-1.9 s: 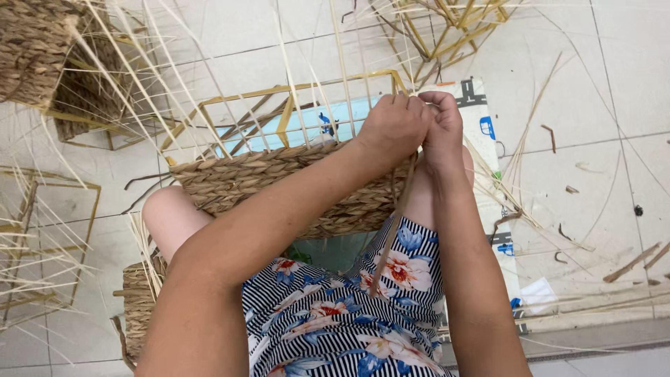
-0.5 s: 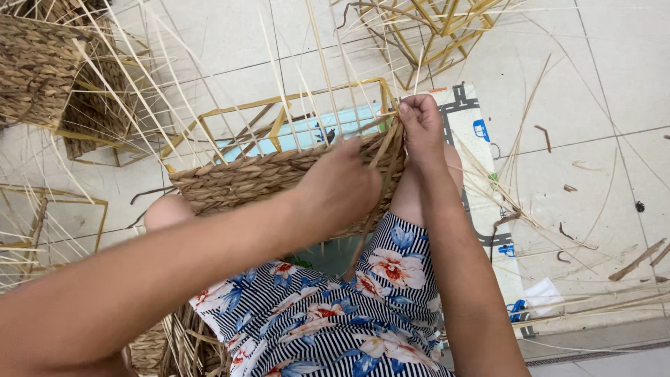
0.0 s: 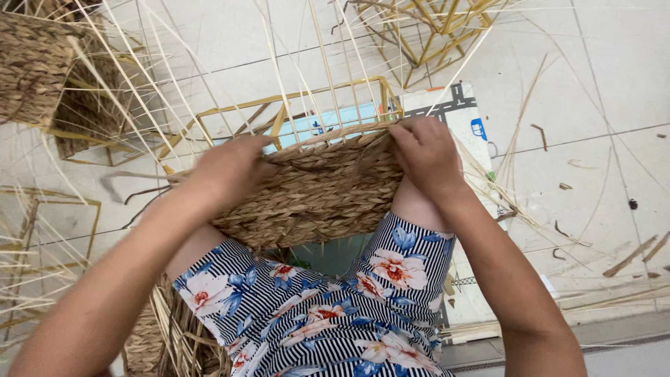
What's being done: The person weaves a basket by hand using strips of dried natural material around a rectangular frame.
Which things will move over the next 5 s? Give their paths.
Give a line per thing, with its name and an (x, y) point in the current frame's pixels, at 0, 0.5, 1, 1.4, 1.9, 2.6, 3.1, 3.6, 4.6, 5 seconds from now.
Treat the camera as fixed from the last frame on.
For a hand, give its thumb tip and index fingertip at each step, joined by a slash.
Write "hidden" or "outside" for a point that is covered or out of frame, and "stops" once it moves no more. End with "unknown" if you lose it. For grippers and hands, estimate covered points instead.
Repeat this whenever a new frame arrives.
partly woven basket on a yellow frame: (298, 173) (280, 171) (277, 180) (279, 178) (283, 178) (283, 175) (279, 173) stops
left hand: (269, 169)/(273, 142) (346, 191)/(367, 178) (390, 165)/(390, 147) (355, 140)/(356, 135) (357, 147)/(355, 139) (343, 140)/(339, 136) (346, 172)/(350, 160) (341, 123)/(358, 140) (350, 148)/(347, 136) (336, 146)/(331, 141)
right hand: (402, 137)/(400, 127) (393, 125)/(393, 118) (389, 127)/(391, 120) (385, 127)/(382, 122) (382, 123)/(382, 117) (385, 120)/(387, 117) (369, 129)/(376, 125) (372, 134)/(372, 126) (362, 121)/(362, 120) (353, 135)/(350, 128)

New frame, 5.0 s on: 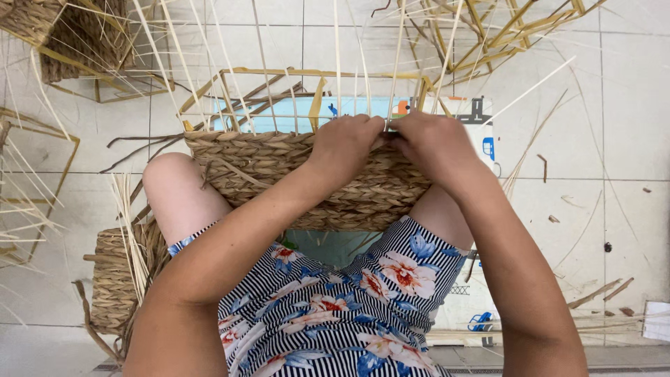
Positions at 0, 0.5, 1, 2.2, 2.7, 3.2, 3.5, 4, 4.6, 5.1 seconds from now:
partly woven basket on a yellow frame: (312, 157) (312, 156) (319, 155) (370, 128) (368, 126) (373, 124) (356, 127) (335, 141) (335, 141) (320, 158)
bundle of thin pale sticks: (132, 243) (132, 243) (132, 243) (111, 246) (100, 303) (111, 288) stops
long flat tan dried strip: hidden hidden hidden hidden hidden hidden (128, 215) (219, 235) (254, 171) (241, 192)
left hand: (378, 139)/(373, 133) (380, 138)/(384, 113) (365, 143)/(364, 136) (146, 263)/(131, 272) (144, 298)/(131, 308) (137, 248)/(135, 248) (133, 241)/(136, 242) (187, 263)/(182, 254) (192, 218)/(172, 184) (343, 166)/(346, 154)
right hand: (401, 132)/(400, 124) (399, 141)/(404, 134) (388, 145)/(387, 138) (468, 124)/(458, 130) (453, 117)/(445, 122) (457, 116)/(449, 123) (430, 118)/(422, 121) (270, 214)/(257, 187) (359, 155)/(362, 155) (405, 133)/(401, 135)

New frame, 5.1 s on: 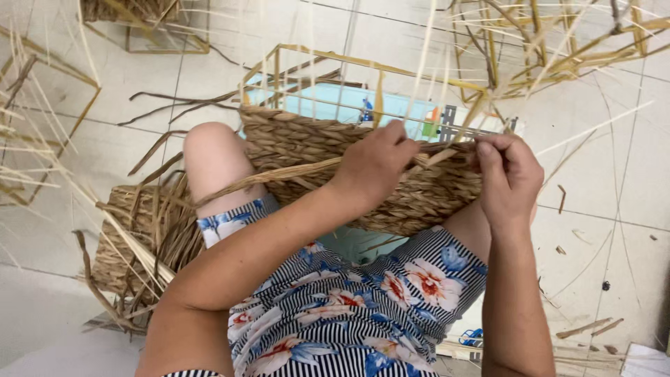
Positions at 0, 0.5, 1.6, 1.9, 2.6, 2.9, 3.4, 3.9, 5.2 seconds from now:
long flat tan dried strip: (298, 171) (302, 176) (276, 178) (322, 171) (314, 164) (303, 142) (283, 145) (262, 147) (275, 163)
left hand: (407, 164)/(414, 153) (432, 152)/(435, 143) (400, 144)/(403, 137) (310, 114)/(304, 84) (427, 142)/(430, 157) (409, 152)/(413, 133) (398, 159)/(396, 142) (386, 142)/(391, 135) (377, 143)/(387, 138)
right hand: (480, 144)/(474, 145) (443, 171)/(448, 156) (431, 147)/(435, 138) (430, 146)/(432, 140) (441, 146)/(445, 140) (433, 154)/(428, 141) (436, 130)/(436, 127) (413, 147)/(421, 134) (426, 131)/(424, 124)

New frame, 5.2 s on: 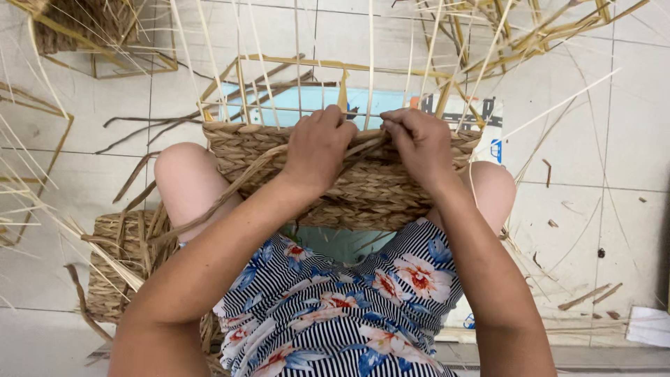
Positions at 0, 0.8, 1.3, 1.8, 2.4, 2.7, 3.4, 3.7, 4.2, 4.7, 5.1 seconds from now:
partly woven basket on a yellow frame: (340, 154) (342, 155) (338, 159) (334, 155) (346, 152) (347, 144) (345, 142) (316, 149) (289, 159) (331, 158) (348, 151)
long flat tan dried strip: (246, 176) (248, 174) (231, 198) (230, 224) (247, 198) (171, 238) (108, 253) stops
long tan dried strip with a bent tip: hidden hidden hidden hidden hidden hidden hidden (120, 212) (224, 197) (186, 203) (222, 167)
left hand: (341, 144)/(349, 138) (339, 135)/(341, 128) (366, 143)/(364, 136) (355, 167)/(357, 150) (262, 152)/(266, 145) (76, 200)/(81, 202) (152, 232)/(150, 229) (128, 225)/(128, 224) (162, 235)/(159, 228) (291, 173)/(294, 153) (355, 145)/(350, 141)
right hand: (389, 126)/(385, 119) (385, 121)/(394, 115) (375, 132)/(377, 128) (361, 134)/(366, 130) (374, 118)/(374, 114) (395, 117)/(404, 106) (418, 129)/(420, 123) (360, 136)/(359, 131) (295, 156)/(296, 154) (336, 165)/(335, 155) (386, 139)/(387, 134)

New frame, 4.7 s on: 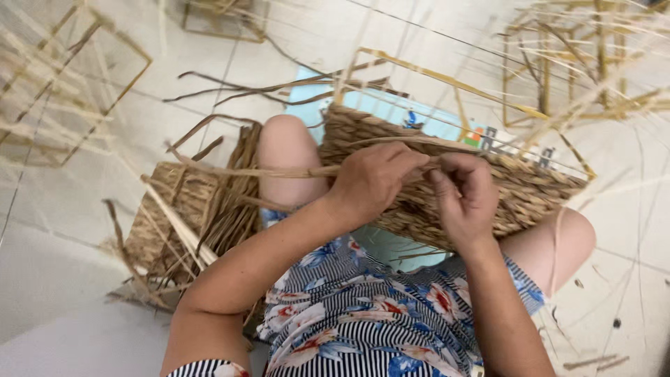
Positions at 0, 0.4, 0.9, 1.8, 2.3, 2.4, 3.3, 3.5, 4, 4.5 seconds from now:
long tan dried strip with a bent tip: (293, 172) (326, 147) (344, 147) (324, 140) (395, 81) (387, 88) (342, 151) (359, 184) (407, 246) (485, 194)
left hand: (411, 172)/(422, 153) (462, 161)/(458, 156) (471, 153)/(472, 148) (423, 137)/(434, 127) (448, 162)/(449, 153) (453, 160)/(452, 150) (443, 135)/(453, 144) (441, 143)/(439, 149) (425, 137)/(429, 113) (408, 114)/(408, 115)
right hand: (445, 175)/(449, 166) (490, 164)/(494, 159) (493, 151)/(494, 145) (462, 154)/(470, 149) (474, 149)/(479, 145) (473, 149)/(478, 146) (459, 154)/(467, 146) (459, 159)/(469, 149) (466, 166)/(477, 157) (484, 169)/(495, 165)

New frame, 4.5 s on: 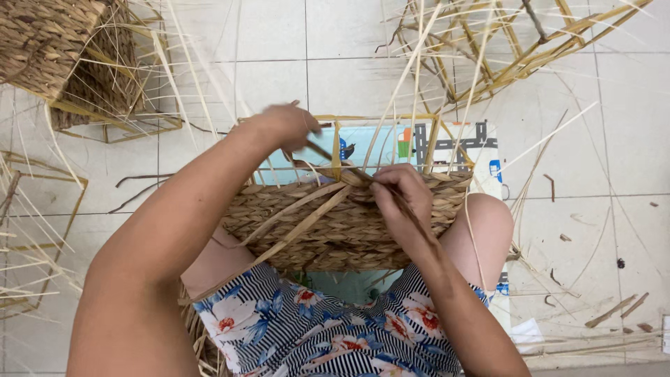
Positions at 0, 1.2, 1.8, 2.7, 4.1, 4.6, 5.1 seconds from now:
partly woven basket on a yellow frame: (345, 197) (341, 191) (340, 193) (327, 196) (338, 203) (333, 202) (330, 206)
long flat tan dried strip: (277, 247) (277, 247) (277, 247) (302, 213) (320, 210) hidden hidden
long tan dried strip with a bent tip: (393, 199) (303, 155) (307, 167) (287, 162) (241, 227) (197, 189) (161, 180)
left hand: (302, 148)/(304, 147) (301, 124)/(296, 119) (320, 151)/(308, 165) (283, 223)/(284, 213) (315, 216)/(304, 198) (290, 196)/(292, 180) (282, 204)/(282, 197)
right hand: (368, 184)/(374, 177) (356, 192)/(355, 174) (327, 179)/(322, 168) (329, 200)/(330, 186) (350, 188)/(348, 166) (350, 175)/(344, 160) (321, 188)/(318, 175)

